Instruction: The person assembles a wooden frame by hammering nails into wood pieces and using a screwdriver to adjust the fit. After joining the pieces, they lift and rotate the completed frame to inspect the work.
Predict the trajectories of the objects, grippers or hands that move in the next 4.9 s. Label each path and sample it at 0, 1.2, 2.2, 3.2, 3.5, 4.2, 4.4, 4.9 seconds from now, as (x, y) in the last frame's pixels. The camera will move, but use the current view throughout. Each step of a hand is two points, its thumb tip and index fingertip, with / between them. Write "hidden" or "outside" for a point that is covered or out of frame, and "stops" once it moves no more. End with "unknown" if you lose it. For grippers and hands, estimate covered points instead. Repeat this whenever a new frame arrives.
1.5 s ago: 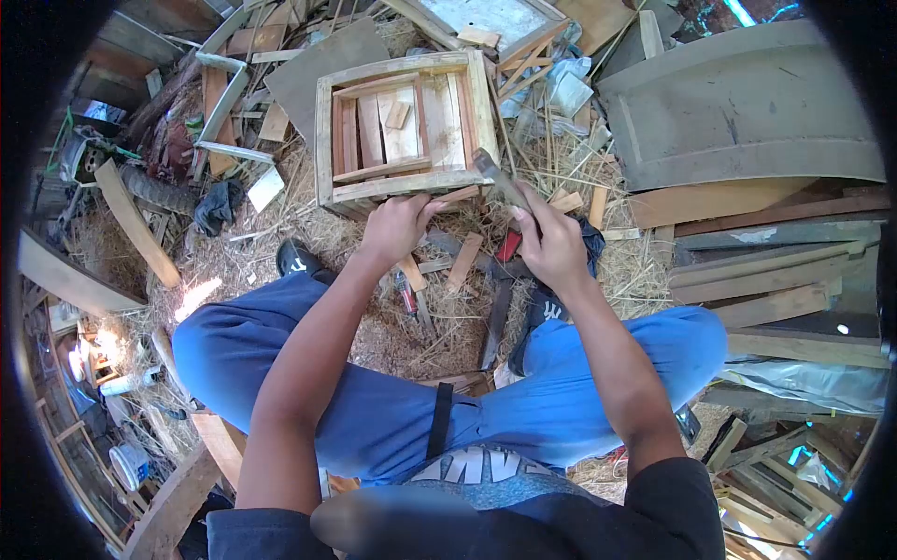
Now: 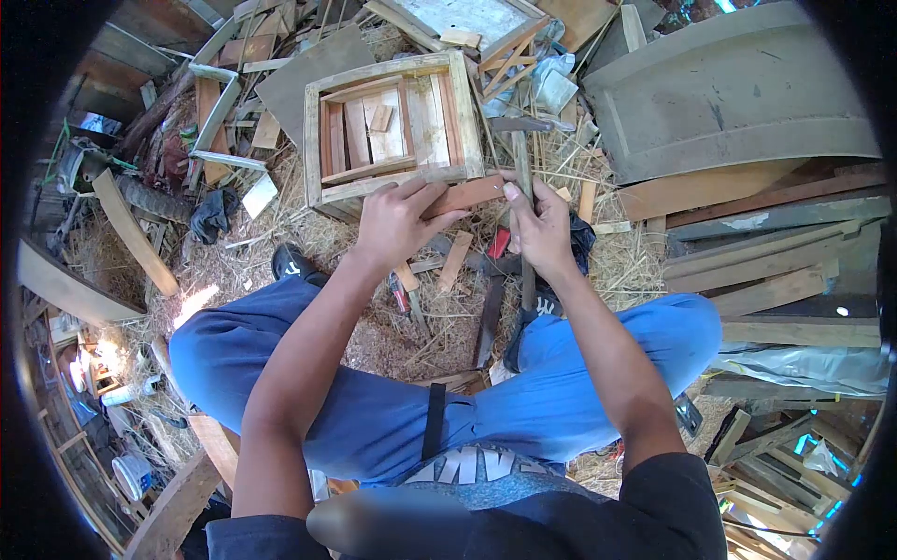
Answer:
short reddish-brown wood slat: (460, 197) (397, 168) (414, 177) (436, 176) (432, 177) (410, 229) (400, 236) (360, 218)
wooden-handled hammer: (524, 203) (484, 172) (463, 168) stops
left hand: (458, 213)/(442, 188) (396, 183)/(377, 169) (422, 189)/(406, 174) (444, 193)/(435, 176) (438, 189)/(427, 175) (416, 245)/(404, 233) (404, 252)/(390, 244) (365, 231)/(356, 229)
right hand: (505, 186)/(498, 177) (471, 152)/(473, 143) (444, 154)/(447, 147) (472, 149)/(475, 144) (470, 144)/(474, 143) (464, 288)/(468, 285) (438, 303)/(437, 295) (398, 308)/(397, 306)

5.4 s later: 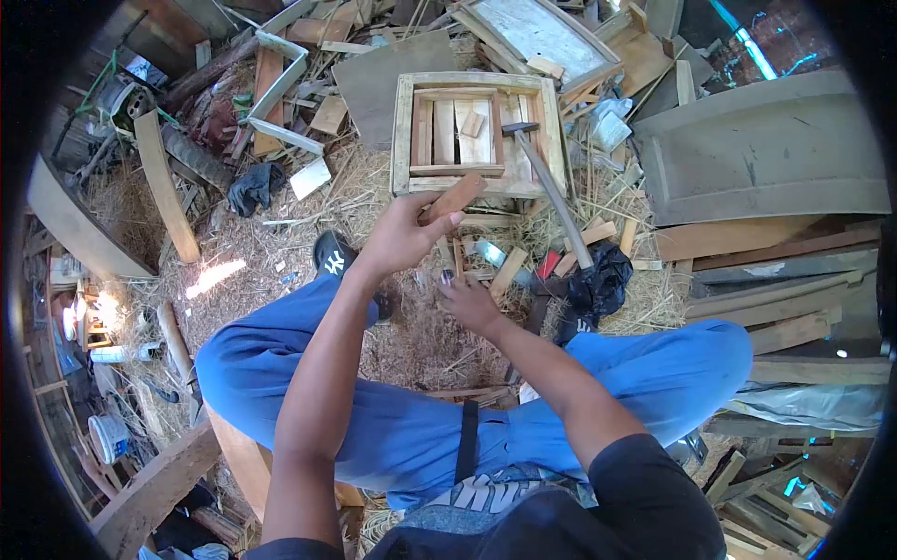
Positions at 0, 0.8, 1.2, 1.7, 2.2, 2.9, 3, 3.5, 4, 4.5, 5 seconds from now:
short reddish-brown wood slat: (450, 202) (491, 234) (534, 228) (552, 242) (540, 234) (538, 232) (541, 234) (530, 225) (528, 226) (539, 230) (541, 230)
red, white and black handled screwdriver: (451, 287) (578, 289) (595, 278) (597, 268) (585, 275) (573, 265) (575, 265) (576, 270) stops
left hand: (460, 213)/(446, 207) (500, 231)/(495, 221) (540, 244)/(539, 201) (558, 258)/(558, 220) (548, 244)/(545, 208) (543, 245)/(540, 209) (550, 246)/(545, 209) (535, 238)/(528, 202) (533, 238)/(524, 200) (541, 246)/(538, 203) (542, 243)/(541, 194)
right hand: (448, 304)/(452, 301) (565, 258)/(550, 232) (587, 237)/(565, 210) (589, 219)/(573, 234) (568, 228)/(555, 247) (569, 225)/(552, 237) (571, 223)/(554, 239) (572, 221)/(557, 248) (570, 224)/(551, 250) (570, 220)/(552, 242) (564, 220)/(550, 244)

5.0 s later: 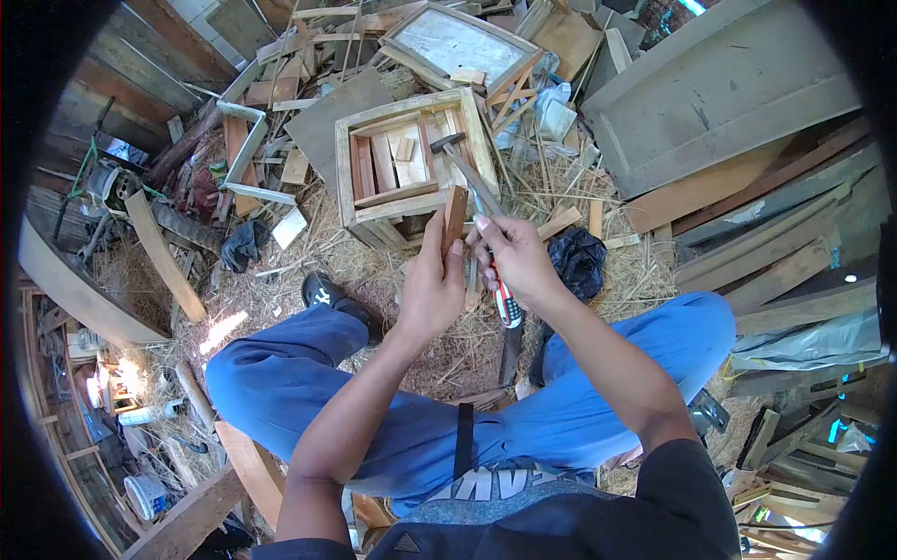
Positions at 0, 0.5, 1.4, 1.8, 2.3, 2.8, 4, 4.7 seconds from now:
short reddish-brown wood slat: (453, 230) (450, 234) (444, 246) (444, 248) (450, 263) (442, 260) (436, 244) (436, 245)
red, white and black handled screwdriver: (495, 265) (486, 267) (481, 264) (476, 264) (479, 283) (495, 290) (467, 272) (464, 271)
left hand: (456, 241)/(445, 198) (448, 233)/(457, 222) (442, 240)/(439, 216) (443, 243)/(438, 216) (451, 259)/(440, 234) (447, 245)/(452, 241) (437, 223)/(457, 237) (434, 225)/(453, 241)
right hand: (477, 215)/(470, 240) (472, 228)/(460, 235) (463, 235)/(460, 237) (458, 233)/(457, 237) (458, 248)/(457, 262) (478, 267)/(476, 275) (462, 264)/(458, 230) (461, 265)/(456, 234)

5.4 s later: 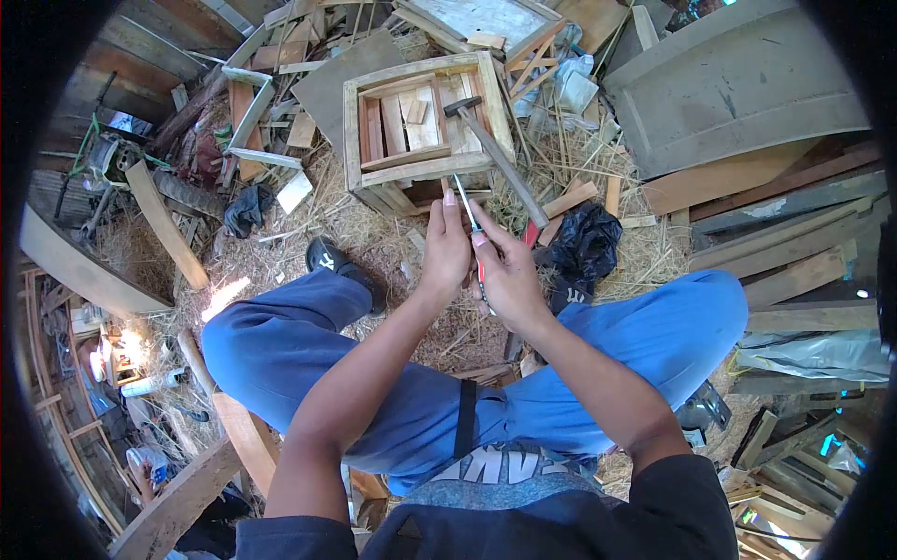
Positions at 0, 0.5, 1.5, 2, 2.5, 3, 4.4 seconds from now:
short reddish-brown wood slat: (447, 211) (449, 211) (418, 172) (436, 147) (434, 155) (426, 163) (429, 152)
red, white and black handled screwdriver: (478, 241) (480, 237) (451, 195) (469, 170) (467, 177) (500, 152) (459, 172)
left hand: (448, 190)/(468, 202) (450, 188)/(465, 207) (411, 150)/(430, 174) (429, 128)/(458, 154) (435, 131)/(448, 161) (416, 142)/(447, 173) (423, 130)/(442, 161)
right hand: (471, 233)/(469, 199) (474, 224)/(471, 195) (446, 182)/(437, 160) (470, 164)/(466, 140) (463, 164)/(461, 144) (496, 140)/(494, 126) (461, 169)/(454, 141)

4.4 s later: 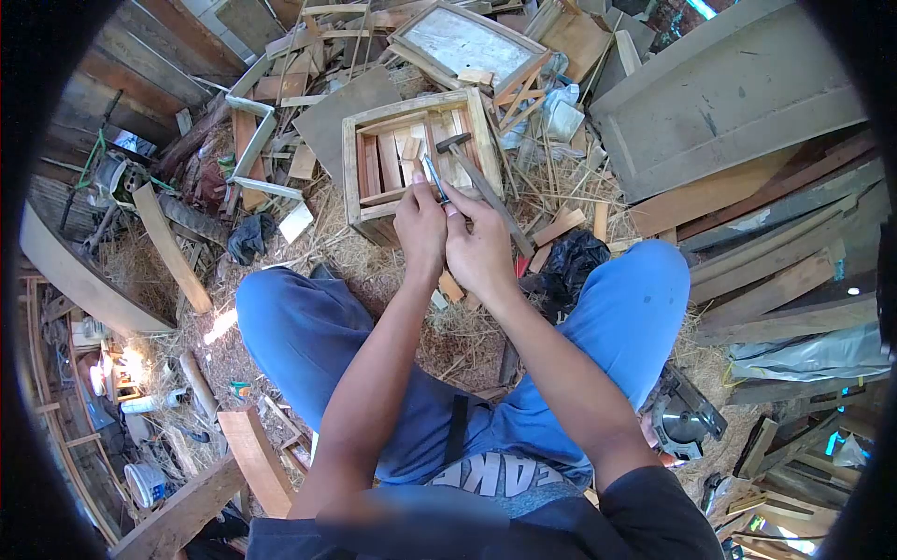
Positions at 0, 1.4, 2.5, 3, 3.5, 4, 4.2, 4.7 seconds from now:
short reddish-brown wood slat: (422, 190) (459, 215) (422, 191) (428, 189) (432, 189) (430, 190) (440, 198) (391, 206)
red, white and black handled screwdriver: (448, 209) (505, 160) (453, 201) (457, 197) (456, 206) (452, 210) (478, 191) (500, 164)
left hand: (416, 170)/(434, 197) (462, 195)/(465, 223) (394, 160)/(435, 165) (410, 151)/(447, 162) (418, 163)/(445, 191) (409, 165)/(443, 195) (428, 177)/(450, 208) (362, 172)/(401, 175)
right hand: (450, 206)/(444, 180) (499, 156)/(495, 143) (450, 206)/(450, 168) (457, 202)/(455, 168) (455, 209)/(452, 181) (452, 207)/(449, 178) (473, 188)/(475, 161) (488, 159)/(496, 135)

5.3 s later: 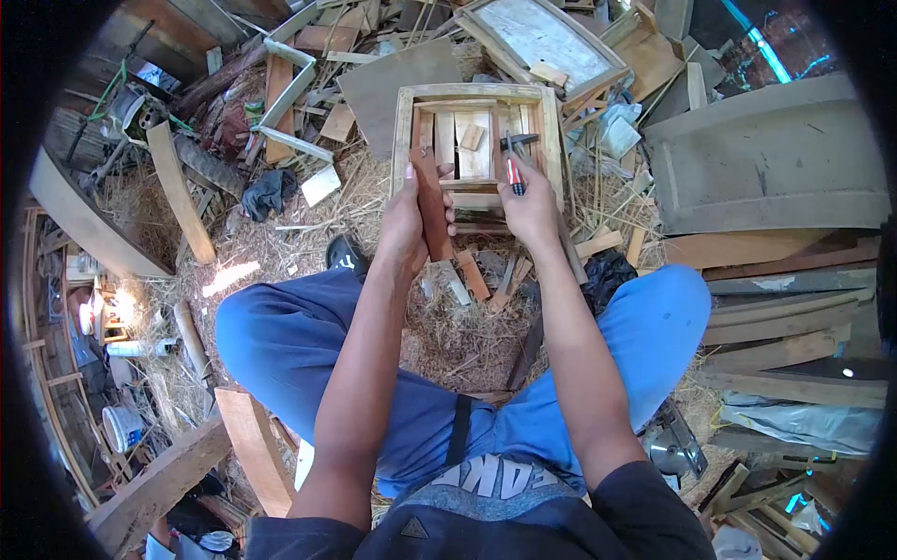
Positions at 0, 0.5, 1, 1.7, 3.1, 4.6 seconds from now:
short reddish-brown wood slat: (430, 203) (432, 212) (438, 225) (458, 235) (493, 195) (507, 192)
wooden-handled hammer: (549, 204) (548, 204) (557, 208) (604, 203) (563, 256) (579, 251)
left hand: (405, 163)/(448, 166) (419, 171)/(439, 179) (435, 186)/(448, 185) (460, 202)/(466, 196) (498, 206)/(501, 178) (514, 196)/(514, 186)
right hand: (502, 180)/(509, 153) (524, 177)/(534, 150) (553, 210)/(560, 187) (601, 216)/(610, 186) (573, 262)/(571, 233) (580, 263)/(589, 230)

